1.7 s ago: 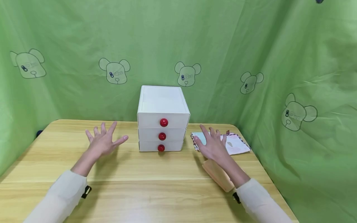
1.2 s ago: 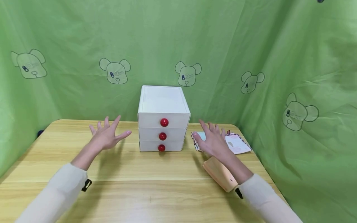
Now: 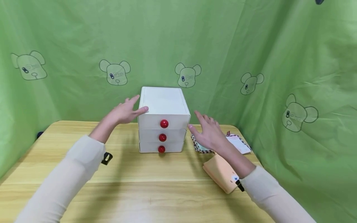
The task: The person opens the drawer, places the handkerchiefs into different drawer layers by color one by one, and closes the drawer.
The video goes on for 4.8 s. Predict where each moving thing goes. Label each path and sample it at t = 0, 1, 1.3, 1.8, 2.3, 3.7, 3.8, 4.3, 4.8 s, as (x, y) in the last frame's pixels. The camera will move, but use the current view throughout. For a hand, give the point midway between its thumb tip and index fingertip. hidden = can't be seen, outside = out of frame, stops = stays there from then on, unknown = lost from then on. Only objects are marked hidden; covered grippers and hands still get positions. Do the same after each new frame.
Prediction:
right hand: (201, 117) (200, 122) (196, 127) (183, 126) (176, 125) (170, 122) (170, 122) (170, 122) (170, 127)

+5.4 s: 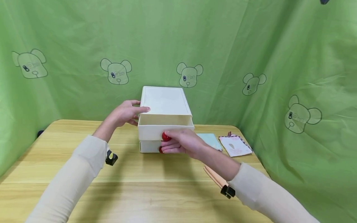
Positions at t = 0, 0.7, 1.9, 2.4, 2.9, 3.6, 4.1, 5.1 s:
white drawer with red knob: (165, 133) (166, 141) (166, 148) stops
right hand: (172, 135) (172, 148) (173, 160) (179, 165) (193, 147) (215, 118) (225, 121) (233, 143)

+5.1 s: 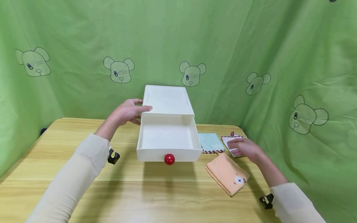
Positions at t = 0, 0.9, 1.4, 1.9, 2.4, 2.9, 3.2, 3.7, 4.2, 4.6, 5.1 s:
orange bear handkerchief: (228, 174) (228, 174) (228, 174) (228, 174) (226, 173) (226, 173) (226, 172) (226, 169) (224, 161) (221, 151) (221, 134)
right hand: (236, 143) (238, 158) (238, 160) (238, 162) (238, 162) (239, 162) (240, 161) (239, 156) (236, 149) (235, 140) (237, 124)

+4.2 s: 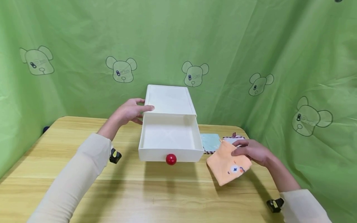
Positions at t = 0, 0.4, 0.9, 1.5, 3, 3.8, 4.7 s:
orange bear handkerchief: (228, 163) (226, 152) (226, 134) (223, 118) (193, 125) (183, 129) (175, 133)
right hand: (238, 150) (237, 140) (239, 125) (237, 110) (208, 113) (198, 118) (196, 122)

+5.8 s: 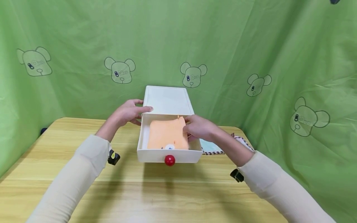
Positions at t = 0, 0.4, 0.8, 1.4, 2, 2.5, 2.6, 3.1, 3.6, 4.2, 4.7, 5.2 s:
white drawer with red knob: (169, 152) (169, 152) (169, 152) (169, 152) (169, 152) (169, 152) (169, 152) (169, 152) (169, 152) (169, 153) (169, 148) (168, 138)
right hand: (190, 126) (188, 125) (186, 126) (192, 121) (191, 118) (182, 127) (180, 131) (177, 160) (178, 168) (176, 161) (175, 156) (175, 144)

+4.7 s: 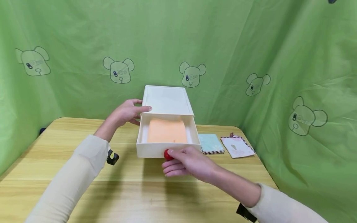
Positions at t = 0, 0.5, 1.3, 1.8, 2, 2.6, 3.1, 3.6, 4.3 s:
white drawer with red knob: (168, 147) (167, 138) (166, 125) (167, 123) stops
right hand: (174, 156) (174, 143) (174, 128) (174, 125) (174, 125) (174, 123) (175, 128) (177, 138) (171, 137)

